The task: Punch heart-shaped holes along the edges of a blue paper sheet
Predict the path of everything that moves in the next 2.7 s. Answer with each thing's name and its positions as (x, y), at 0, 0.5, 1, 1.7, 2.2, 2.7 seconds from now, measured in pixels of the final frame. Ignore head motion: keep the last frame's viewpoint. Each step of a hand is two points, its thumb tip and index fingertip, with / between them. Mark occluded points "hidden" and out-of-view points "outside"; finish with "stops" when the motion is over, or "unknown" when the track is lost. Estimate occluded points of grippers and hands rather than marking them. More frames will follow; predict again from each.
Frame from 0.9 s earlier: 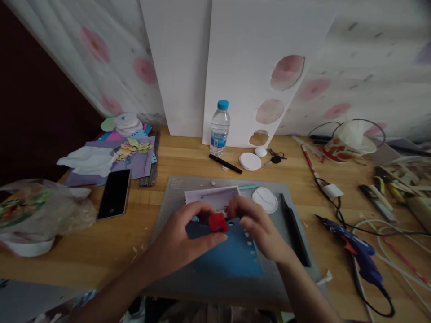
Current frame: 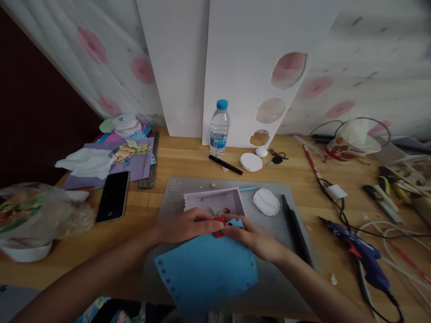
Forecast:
blue paper sheet: (207, 269) (201, 270) (201, 278) (207, 282) (194, 281) (202, 239)
red craft punch: (220, 226) (220, 226) (219, 237) (199, 233) (187, 232) (194, 198)
white paper discs with pen outline: (266, 202) (266, 202) (266, 202) (266, 202) (276, 172) (276, 172)
teal tweezers: (249, 188) (249, 188) (249, 188) (249, 188) (247, 189) (259, 188)
right hand: (221, 228)/(215, 229) (223, 220)/(221, 227) (222, 231)/(213, 235) (272, 209)/(270, 211) (256, 191)/(250, 184) (261, 195)/(265, 189)

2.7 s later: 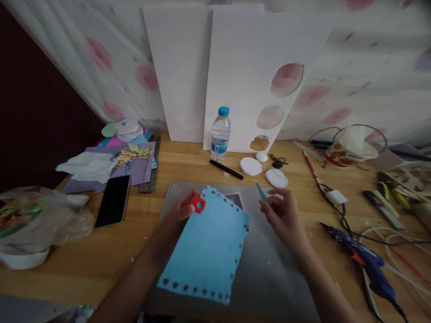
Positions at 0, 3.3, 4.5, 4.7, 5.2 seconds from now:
blue paper sheet: (205, 245) (238, 248) (240, 267) (240, 267) (234, 265)
red craft punch: (197, 203) (197, 216) (199, 231) (198, 233) (197, 228)
left hand: (199, 207)/(207, 202) (206, 223)/(203, 209) (204, 250)/(203, 225) (204, 252)/(202, 226) (201, 243)/(200, 218)
right hand: (263, 200)/(267, 194) (264, 216)/(243, 223) (255, 244)/(255, 253) (255, 244)/(251, 250) (252, 243)/(248, 244)

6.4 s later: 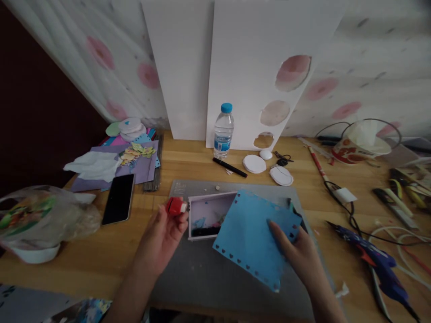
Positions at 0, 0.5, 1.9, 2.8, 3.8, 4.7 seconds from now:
blue paper sheet: (257, 238) (239, 241) (241, 240) (241, 240) (241, 240) (234, 254)
red craft punch: (176, 207) (197, 224) (223, 249) (223, 270) (206, 245) (191, 245)
teal tweezers: (291, 206) (287, 214) (269, 211) stops
left hand: (164, 207)/(179, 203) (208, 222)/(209, 213) (234, 285)/(219, 238) (218, 286)/(223, 258) (202, 256)/(201, 235) (216, 260)/(216, 254)
right hand: (272, 224)/(273, 224) (259, 224)/(264, 208) (224, 271)/(224, 240) (229, 282)/(226, 255) (226, 254)/(225, 228) (255, 239)/(253, 242)

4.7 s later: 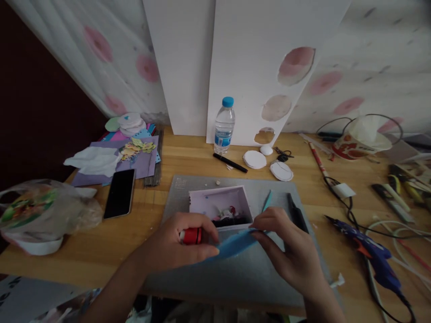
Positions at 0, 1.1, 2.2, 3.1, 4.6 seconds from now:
blue paper sheet: (234, 243) (253, 262) (236, 276) (243, 278) (248, 280)
red craft punch: (192, 236) (176, 213) (208, 229) (207, 237) (205, 234)
left hand: (216, 251)/(216, 245) (197, 210)/(196, 213) (208, 229)/(218, 214) (210, 245)/(209, 227) (209, 233)/(215, 227)
right hand: (255, 231)/(252, 233) (293, 246)/(295, 249) (259, 235)/(256, 236) (261, 231)/(259, 232) (266, 235)/(263, 235)

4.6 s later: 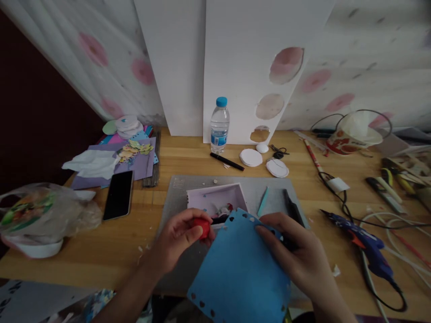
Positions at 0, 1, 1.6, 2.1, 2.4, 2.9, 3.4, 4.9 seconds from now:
blue paper sheet: (241, 269) (244, 269) (237, 269) (239, 271) (239, 271) (230, 261) (227, 254) (228, 255)
red craft punch: (201, 229) (211, 236) (211, 235) (211, 238) (212, 236) (219, 231) (219, 221) (211, 214)
left hand: (205, 227)/(211, 223) (217, 243)/(221, 228) (220, 248)/(218, 235) (219, 253)/(220, 234) (221, 252)/(220, 235) (227, 245)/(221, 236) (221, 230)/(220, 226) (219, 202)/(219, 213)
right hand: (260, 229)/(258, 229) (257, 226)/(253, 226) (253, 227)/(249, 228) (252, 227)/(248, 230) (252, 227)/(247, 229) (229, 258)/(219, 207) (225, 238)/(210, 210) (237, 230)/(230, 225)

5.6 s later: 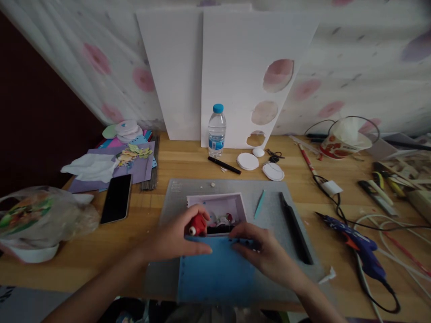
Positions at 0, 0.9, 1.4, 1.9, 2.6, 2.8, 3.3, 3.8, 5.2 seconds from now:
blue paper sheet: (217, 269) (207, 285) (216, 272) (217, 251) (213, 270) (214, 269) (213, 271) (215, 274) (211, 274)
red craft punch: (197, 225) (235, 238) (251, 235) (260, 246) (225, 227) (223, 226) (225, 226) (225, 226) (220, 234)
left hand: (208, 250)/(210, 221) (203, 255)/(211, 252) (210, 240)/(213, 237) unknown
right hand: (235, 244)/(231, 242) (237, 247)/(229, 232) (247, 245)/(244, 231) (247, 242)/(247, 248) (221, 238)/(222, 222) (217, 236)/(219, 222) (221, 236)/(221, 224) (220, 235)/(221, 223) (213, 241)/(218, 240)

